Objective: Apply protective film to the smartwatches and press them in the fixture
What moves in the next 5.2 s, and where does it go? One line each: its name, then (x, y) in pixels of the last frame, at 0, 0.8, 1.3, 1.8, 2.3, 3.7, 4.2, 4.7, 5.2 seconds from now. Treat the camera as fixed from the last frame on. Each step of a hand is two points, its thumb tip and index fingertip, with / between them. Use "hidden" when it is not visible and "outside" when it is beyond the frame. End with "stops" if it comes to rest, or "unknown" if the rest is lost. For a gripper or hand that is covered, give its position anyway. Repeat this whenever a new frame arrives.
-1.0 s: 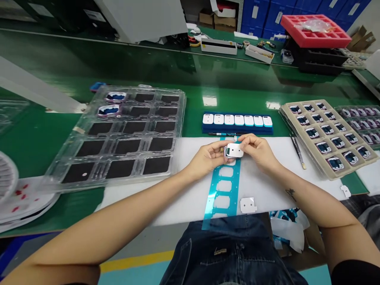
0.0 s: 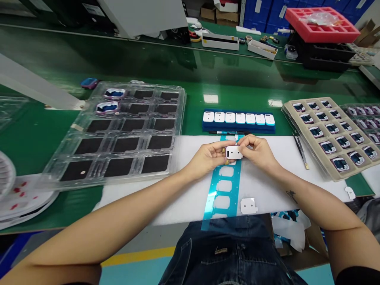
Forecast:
smartwatch body with purple rim: (233, 155) (232, 156) (231, 149) (231, 150) (232, 151) (231, 153) (235, 157) (240, 161) (232, 165)
white protective film piece: (235, 152) (233, 154) (232, 147) (230, 149) (231, 148) (231, 151) (235, 155) (240, 159) (232, 164)
black tweezers with tan end: (301, 151) (301, 151) (299, 142) (302, 130) (280, 119) (255, 135) (246, 144) stops
left hand: (233, 162)/(238, 143) (232, 153)/(237, 146) (227, 149)/(229, 134) (231, 152)/(232, 140) (233, 152)/(232, 141) (231, 149)/(229, 143) (234, 152)/(230, 147) (243, 162)/(237, 152) (234, 157)/(234, 156)
right hand: (238, 148)/(241, 152) (238, 151)/(241, 155) (286, 141)/(288, 135) (309, 132)/(308, 133) (272, 115)/(268, 121) (244, 135)/(247, 143) (237, 152)/(243, 151) (237, 151)/(243, 151) (230, 155)/(240, 156)

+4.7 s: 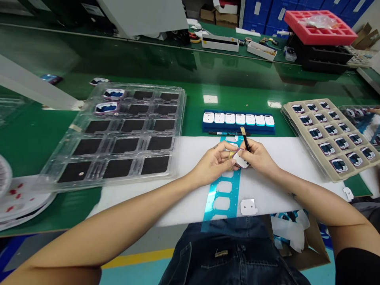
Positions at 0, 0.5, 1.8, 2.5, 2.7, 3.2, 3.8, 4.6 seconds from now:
smartwatch body with purple rim: (240, 162) (239, 172) (226, 149) (237, 162) (239, 151) (234, 101) stops
white protective film piece: (240, 160) (232, 164) (230, 144) hidden hidden hidden hidden (262, 155)
white protective film piece: hidden hidden hidden hidden hidden (231, 147) (237, 141) hidden
white protective film piece: (230, 161) (230, 161) (230, 161) (230, 161) (230, 161) (230, 161) (237, 155) (232, 160)
blue film backing strip: (224, 185) (224, 185) (224, 185) (224, 185) (224, 185) (224, 185) (239, 178) (228, 182)
black tweezers with tan end: (246, 144) (247, 147) (254, 139) (272, 140) (264, 159) (256, 149) (247, 152) (281, 133)
left hand: (243, 163)/(237, 153) (234, 158)/(234, 157) (232, 156)/(229, 136) (231, 155)/(236, 147) (228, 143)/(234, 136) (227, 148)/(219, 139) (239, 156)/(231, 144) (197, 122)/(196, 112)
right hand: (237, 152)/(243, 152) (231, 156)/(241, 157) (246, 137)/(247, 141) (257, 140)/(256, 146) (261, 160)/(267, 161) (245, 151)/(247, 154) (236, 155)/(233, 146) (263, 126)/(263, 133)

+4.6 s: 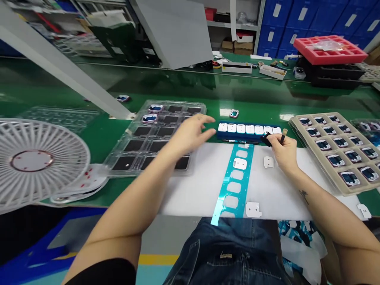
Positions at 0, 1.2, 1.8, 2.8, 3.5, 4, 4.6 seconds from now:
smartwatch body with purple rim: (150, 118) (249, 156) (248, 156) (248, 158) (245, 151) (246, 153) (244, 155)
white protective film piece: hidden (252, 152) (248, 156) (247, 158) (243, 151) (246, 153) (245, 154)
black tweezers with tan end: (282, 140) (268, 143) (262, 145) (259, 146) (276, 137) (269, 141) (275, 137)
left hand: (213, 130)/(213, 122) (249, 155)/(249, 148) (247, 159)/(252, 148) (249, 158)/(251, 152) (246, 154)/(246, 143) (247, 155)/(248, 144) (244, 152)/(246, 146)
right hand: (268, 135)/(268, 141) (254, 146)/(261, 148) (252, 150)/(256, 153) (251, 153)/(253, 154) (269, 134)/(263, 134) (261, 138)/(257, 143) (269, 134)/(265, 141)

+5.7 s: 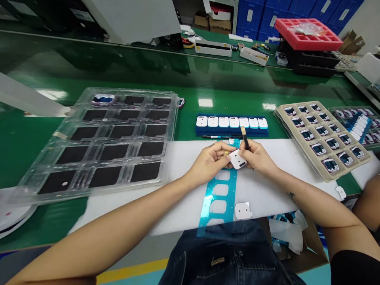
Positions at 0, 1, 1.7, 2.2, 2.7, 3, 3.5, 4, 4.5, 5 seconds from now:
smartwatch body with purple rim: (237, 161) (238, 166) (227, 150) (228, 146) (231, 155) (225, 150) (206, 103) stops
white protective film piece: (237, 159) (238, 164) (227, 148) (228, 144) (233, 152) hidden hidden hidden hidden hidden
white protective film piece: (226, 163) (226, 163) (226, 163) (226, 163) (226, 163) (226, 163) (226, 163) (226, 163) (228, 159) (232, 155)
blue film backing strip: (221, 187) (221, 187) (221, 187) (221, 187) (221, 187) (221, 187) (221, 187) (221, 187) (213, 183) (226, 182)
black tweezers with tan end: (246, 144) (244, 147) (257, 143) (252, 143) (244, 166) (255, 150) (252, 146) (237, 152) (236, 151) (238, 166)
left hand: (238, 159)/(235, 152) (238, 160)/(238, 158) (228, 149)/(227, 140) (230, 155)/(228, 135) (234, 157)/(236, 146) (224, 153)/(230, 142) (210, 125)/(207, 125) (221, 156)/(216, 148) (229, 152)/(220, 156) (227, 152)/(218, 161)
right hand: (238, 151)/(244, 153) (232, 158)/(244, 156) (243, 143)/(241, 146) (242, 143)/(239, 145) (237, 156)/(242, 157) (254, 154)/(259, 156) (246, 149)/(249, 153) (231, 161)/(230, 152) (229, 161)/(231, 155) (232, 167)/(226, 167)

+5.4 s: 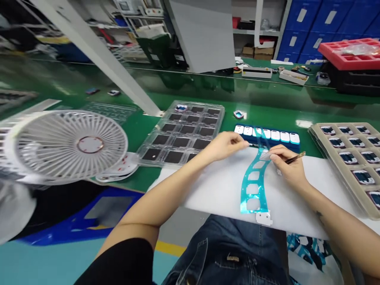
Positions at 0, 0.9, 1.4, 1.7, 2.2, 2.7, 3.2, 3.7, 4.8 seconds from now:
smartwatch body with purple rim: (181, 108) (181, 108) (181, 108) (184, 107) (249, 144) (257, 154) (258, 155) (261, 161) (261, 164)
white protective film piece: (265, 156) (271, 153) (276, 147) (274, 145) (280, 144) (263, 160) (264, 160) (263, 161) (262, 164)
blue film backing strip: (255, 174) (260, 184) (241, 178) stops
black tweezers with tan end: (292, 159) (295, 153) (297, 149) (296, 147) (300, 145) (277, 172) (282, 160) (286, 155) (281, 157)
left hand: (248, 147)/(244, 150) (265, 170)/(261, 170) (225, 134)/(224, 131) (194, 106)/(182, 109) (247, 138)/(246, 132) (257, 156)/(259, 146) (257, 156)/(261, 148) (258, 165)/(267, 152) (261, 171)/(269, 157)
right hand: (270, 154)/(268, 156) (272, 151)/(272, 152) (278, 148)/(276, 145) (277, 149)/(279, 145) (283, 146)/(286, 148) (267, 162)/(268, 165) (270, 159)/(273, 162) (266, 158)/(270, 163) (266, 162)/(270, 166)

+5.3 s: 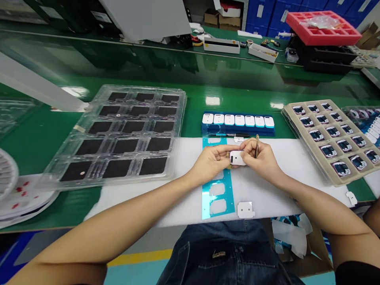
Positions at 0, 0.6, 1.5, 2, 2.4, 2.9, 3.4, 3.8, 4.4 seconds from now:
smartwatch body with purple rim: (237, 159) (229, 147) (231, 157) (231, 155) (237, 164) (234, 172) (228, 156) (227, 150) (229, 152)
white protective film piece: (237, 158) (230, 145) (232, 155) (232, 154) (238, 162) (235, 170) (231, 154) (231, 147) (230, 148)
black tweezers with tan end: (257, 148) (275, 137) (270, 132) (247, 144) (246, 144) (243, 153) (269, 142) (259, 146) (273, 137)
left hand: (237, 162)/(244, 150) (229, 151)/(230, 134) (232, 151)/(231, 146) (232, 151)/(228, 146) (236, 160)/(231, 156) (236, 163)/(230, 164) (234, 150)/(232, 145) (231, 156)/(230, 139) (233, 148)/(229, 142)
right hand: (243, 154)/(249, 159) (273, 123)/(256, 134) (255, 136)/(253, 142) (237, 158)/(242, 153) (241, 154)/(244, 158) (235, 162)/(246, 165) (257, 135)/(245, 148) (244, 146)/(240, 149) (260, 133)/(258, 142)

